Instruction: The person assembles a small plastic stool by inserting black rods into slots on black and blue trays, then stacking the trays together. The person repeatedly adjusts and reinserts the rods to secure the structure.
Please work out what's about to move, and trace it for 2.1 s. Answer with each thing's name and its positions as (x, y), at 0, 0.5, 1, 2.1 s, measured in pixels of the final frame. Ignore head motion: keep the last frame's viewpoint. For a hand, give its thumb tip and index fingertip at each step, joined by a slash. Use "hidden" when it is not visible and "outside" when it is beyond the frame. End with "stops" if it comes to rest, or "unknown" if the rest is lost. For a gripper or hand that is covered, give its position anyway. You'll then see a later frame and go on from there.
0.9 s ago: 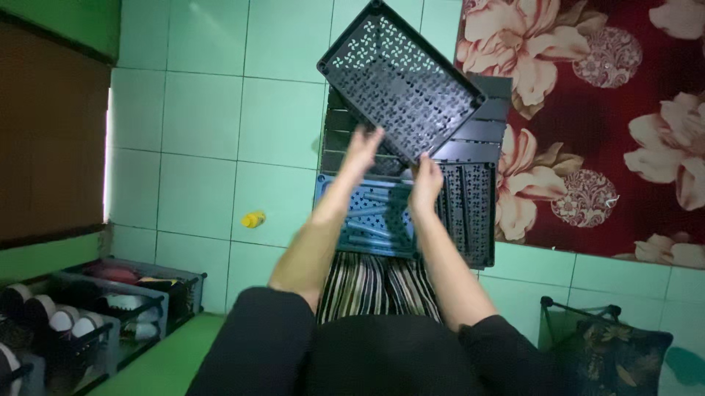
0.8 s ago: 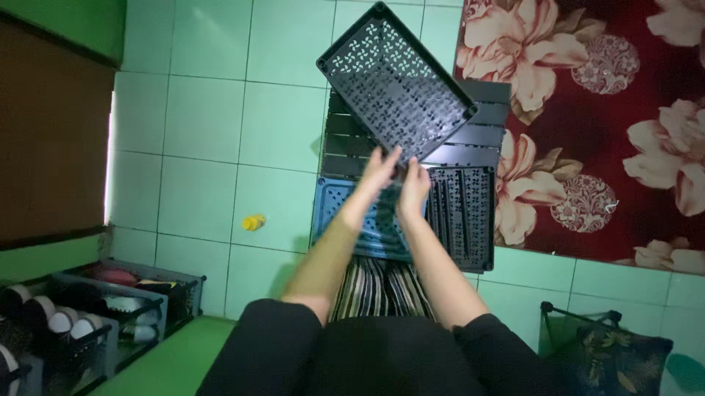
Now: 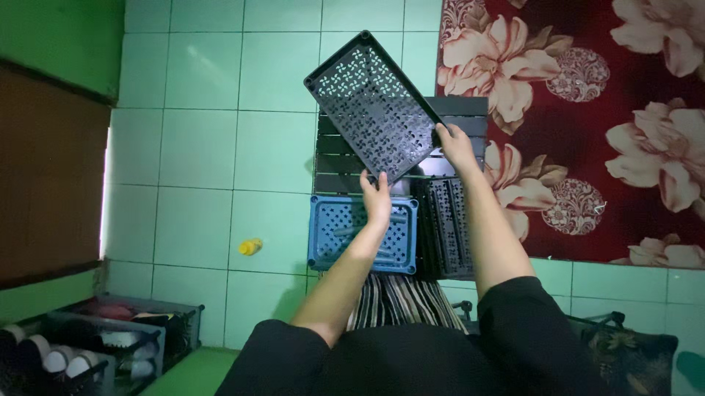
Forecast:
black perforated plastic tray with rods: (374, 110) (377, 109) (382, 105) (389, 128)
left hand: (382, 175)/(368, 168) (347, 166)/(344, 157) (332, 141)/(331, 132) (332, 189)/(330, 174)
right hand: (439, 126)/(439, 136) (419, 159)/(417, 167) (395, 168)/(393, 173) (363, 200)/(373, 192)

